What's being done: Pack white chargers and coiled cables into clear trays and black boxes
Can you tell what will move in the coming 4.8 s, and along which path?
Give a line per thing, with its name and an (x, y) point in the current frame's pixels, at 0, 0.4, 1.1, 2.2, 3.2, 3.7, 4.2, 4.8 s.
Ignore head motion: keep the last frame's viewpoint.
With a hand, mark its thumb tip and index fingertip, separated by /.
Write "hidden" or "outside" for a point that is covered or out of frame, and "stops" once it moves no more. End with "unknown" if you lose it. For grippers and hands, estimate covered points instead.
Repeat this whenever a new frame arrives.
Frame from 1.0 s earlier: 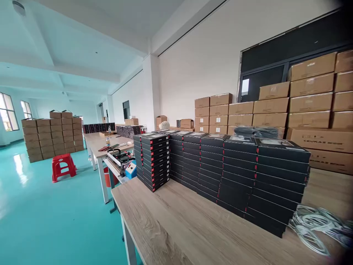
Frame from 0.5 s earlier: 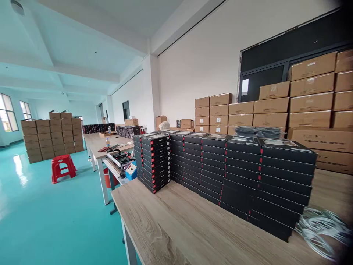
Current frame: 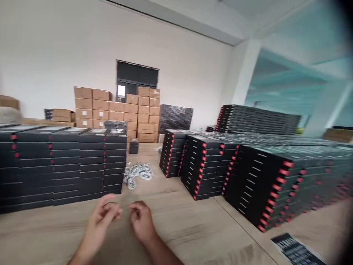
black retail box with window: (273, 152) (273, 152) hidden (106, 216) (103, 222) (98, 221) (43, 247) (44, 250)
clear tray with white charger: hidden hidden hidden (109, 209) hidden hidden (128, 232) (128, 239)
left hand: (118, 202)/(119, 200) (112, 212)/(109, 220) (126, 219)/(128, 229) (106, 198)/(101, 186) (108, 235)/(127, 202) (108, 227)/(121, 197) (91, 229)/(99, 199) (123, 264)/(126, 248)
right hand: (128, 207)/(127, 203) (210, 172)/(204, 161) unknown

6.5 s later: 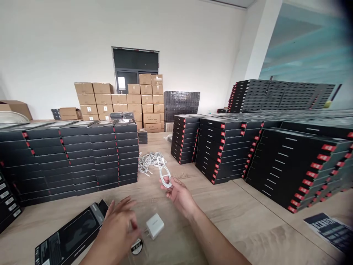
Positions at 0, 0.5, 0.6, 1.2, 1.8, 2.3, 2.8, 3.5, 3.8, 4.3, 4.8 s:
coiled white cable: (165, 175) (140, 204) (144, 207) (144, 203) (140, 204) (139, 205) (143, 202) (143, 202) (139, 207) (139, 205) (139, 212)
left hand: (140, 227)/(137, 228) (141, 202)/(142, 212) (145, 207)/(145, 215) (144, 203)/(144, 212) (142, 202)/(145, 207) (139, 200)/(144, 203) (144, 206)/(145, 213) (144, 203)/(146, 209) (143, 210)/(146, 210) (138, 206)/(140, 211) (141, 203)/(141, 205)
right hand: (169, 178)/(165, 179) (145, 197)/(143, 206) (149, 193)/(146, 198) (160, 183)/(158, 188) (154, 197)/(147, 194) (153, 199)/(153, 204) (149, 191)/(150, 200) (148, 191)/(149, 188) (140, 201)/(143, 202) (148, 192)/(147, 202) (147, 204)/(144, 216)

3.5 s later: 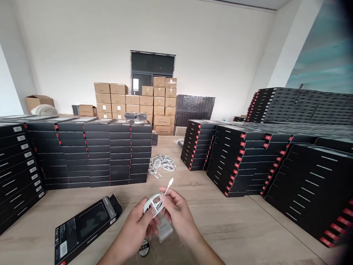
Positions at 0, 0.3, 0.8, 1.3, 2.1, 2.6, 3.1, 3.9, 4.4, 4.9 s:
clear tray with white charger: (156, 238) (156, 238) (156, 238) (156, 238) (156, 237) (156, 236) (152, 218) (147, 192) (149, 194) (142, 192)
coiled white cable: (154, 204) (151, 208) (150, 206) (150, 213) (156, 219) (178, 210) (179, 200) (154, 202) (154, 212) (149, 205)
left hand: (156, 205)/(157, 211) (155, 212)/(157, 212) (150, 207)/(151, 212) (153, 204)/(152, 206) (161, 208)/(163, 210) (141, 240)/(150, 224) unknown
right hand: (161, 193)/(160, 190) (153, 202)/(154, 204) (160, 195)/(158, 205) (158, 207)/(154, 218) (157, 200)/(153, 189) (179, 183)/(174, 195) (184, 184)/(178, 187) (166, 195)/(159, 184) (156, 199)/(155, 189) (162, 191)/(157, 189)

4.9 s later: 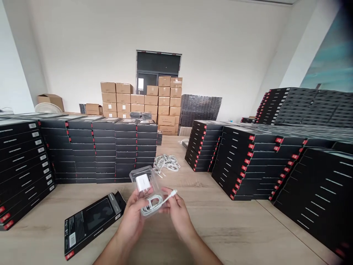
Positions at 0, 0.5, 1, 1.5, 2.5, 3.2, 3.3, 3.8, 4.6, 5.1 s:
clear tray with white charger: (147, 191) (146, 191) (146, 192) (154, 201) (151, 205) (145, 200) (146, 200) (145, 201) (144, 209) (143, 207)
coiled white cable: (153, 204) (152, 205) (153, 206) (161, 215) (156, 218) (150, 214) (150, 215) (150, 215) (148, 223) (148, 224)
left hand: (149, 200)/(149, 186) (147, 199)/(146, 181) (149, 197)/(147, 182) (161, 207)/(157, 187) (155, 208)/(154, 188) (146, 210)/(149, 183) (146, 209)/(148, 183) (148, 209)/(148, 185) (146, 191)/(133, 177) (149, 191)/(128, 175)
right hand: (166, 190)/(161, 188) (164, 194)/(162, 190) (169, 189)/(168, 181) (166, 191)/(163, 183) (165, 198)/(154, 189) (159, 198)/(153, 183) (160, 199)/(153, 184) (159, 201)/(153, 183) (156, 203)/(156, 188) (154, 202)/(156, 188)

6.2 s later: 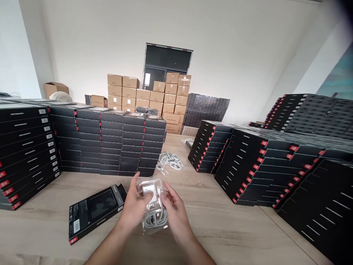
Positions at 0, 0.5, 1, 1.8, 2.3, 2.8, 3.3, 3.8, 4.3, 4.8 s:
black retail box with window: (96, 211) (96, 211) (96, 211) (129, 209) (134, 207) (133, 201) (164, 207) (171, 213) (175, 207) (171, 202)
clear tray with white charger: (153, 205) (150, 206) (159, 217) (165, 187) (166, 184) (163, 189) (171, 192) (170, 184) (166, 186) (164, 196)
coiled white cable: (156, 218) (153, 219) (156, 234) (157, 191) (157, 187) (154, 193) (164, 199) (177, 190) (173, 192) (164, 207)
left hand: (156, 190)/(141, 171) (155, 191)/(141, 171) (143, 193)/(138, 176) (141, 221)/(149, 186) (145, 219)/(149, 182) (143, 209)/(149, 175) (165, 211)/(156, 175) (161, 200)/(148, 175) (156, 198)/(144, 170) (154, 195)/(153, 177)
right hand: (162, 193)/(163, 182) (158, 193)/(157, 183) (171, 192)/(167, 187) (187, 185)/(187, 177) (185, 186)/(187, 180) (184, 186)/(183, 177) (182, 202)/(175, 185) (189, 187)/(181, 182) (184, 193)/(182, 175) (180, 196)/(182, 182)

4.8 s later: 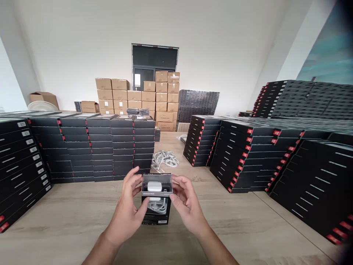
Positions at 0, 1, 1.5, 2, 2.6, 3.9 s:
black retail box with window: (156, 201) (158, 204) (159, 204) (158, 194) (63, 196) (44, 198)
clear tray with white charger: (156, 195) (157, 204) (158, 207) (158, 192) (66, 192) hidden
coiled white cable: (157, 206) (164, 204) (165, 208) (163, 197) hidden hidden
left hand: (147, 195)/(144, 178) (144, 198)/(148, 193) (145, 196)/(152, 191) (162, 214)/(147, 177) (59, 216)/(66, 186) (59, 201)/(57, 191)
right hand: (172, 193)/(174, 178) (173, 194)/(172, 190) (169, 193)/(164, 193) (173, 184)/(170, 177) (162, 193)/(159, 192) unknown

